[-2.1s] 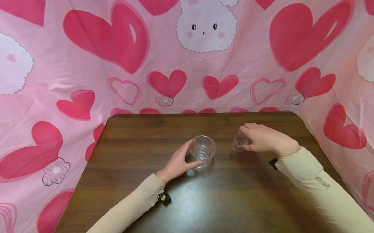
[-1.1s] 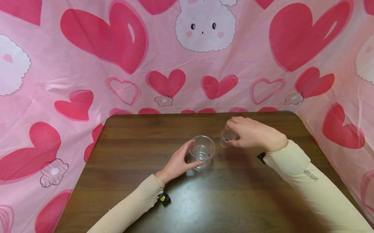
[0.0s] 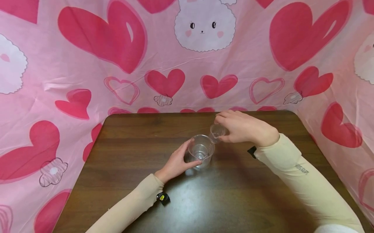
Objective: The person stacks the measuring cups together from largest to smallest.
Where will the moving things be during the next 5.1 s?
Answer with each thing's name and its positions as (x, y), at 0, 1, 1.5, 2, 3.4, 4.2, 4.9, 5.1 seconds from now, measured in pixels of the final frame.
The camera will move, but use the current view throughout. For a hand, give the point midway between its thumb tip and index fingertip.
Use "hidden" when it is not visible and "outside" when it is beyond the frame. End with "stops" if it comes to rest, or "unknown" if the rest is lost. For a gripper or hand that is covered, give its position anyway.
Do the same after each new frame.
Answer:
medium clear measuring cup: (217, 133) (204, 138) (201, 141) (199, 147) (199, 152) stops
right hand: (219, 133) (205, 140) (201, 144) (201, 148) (200, 151) (205, 146) (210, 143) (212, 142)

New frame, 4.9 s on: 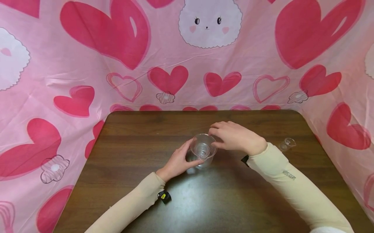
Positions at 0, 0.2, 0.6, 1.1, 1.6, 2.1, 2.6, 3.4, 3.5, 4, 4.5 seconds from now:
right hand: (213, 142) (215, 142) (222, 141) (234, 142) (248, 143) (261, 143) (275, 144) (290, 145) (292, 146) stops

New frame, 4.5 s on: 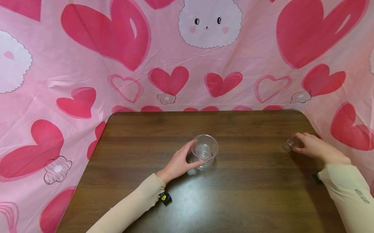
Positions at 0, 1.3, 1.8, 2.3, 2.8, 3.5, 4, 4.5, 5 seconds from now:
small clear measuring cup: (292, 144) (288, 144) (285, 146) (282, 146) (279, 145) (276, 145) (269, 145) (264, 144) (259, 144)
right hand: (297, 146) (293, 145) (292, 146) (289, 145) (287, 145) (281, 146) (274, 144) (269, 145) (264, 145)

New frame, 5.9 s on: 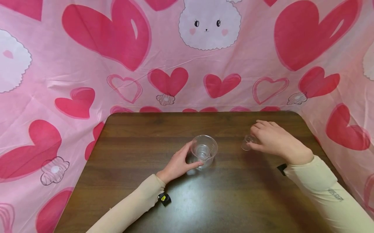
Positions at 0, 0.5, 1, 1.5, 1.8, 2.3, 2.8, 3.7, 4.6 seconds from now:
small clear measuring cup: (248, 142) (242, 141) (235, 140) (229, 138) (223, 138) (215, 137) (207, 142) (201, 150) (202, 154)
right hand: (252, 143) (245, 142) (239, 141) (233, 139) (227, 138) (218, 137) (209, 140) (201, 145) (201, 150)

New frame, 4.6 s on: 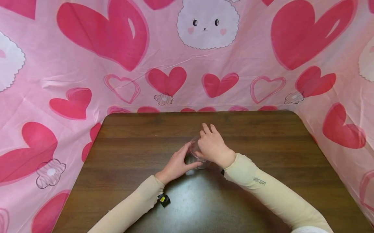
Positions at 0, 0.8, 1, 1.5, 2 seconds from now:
right hand: (200, 149) (200, 148) (200, 146) (207, 140) (223, 139)

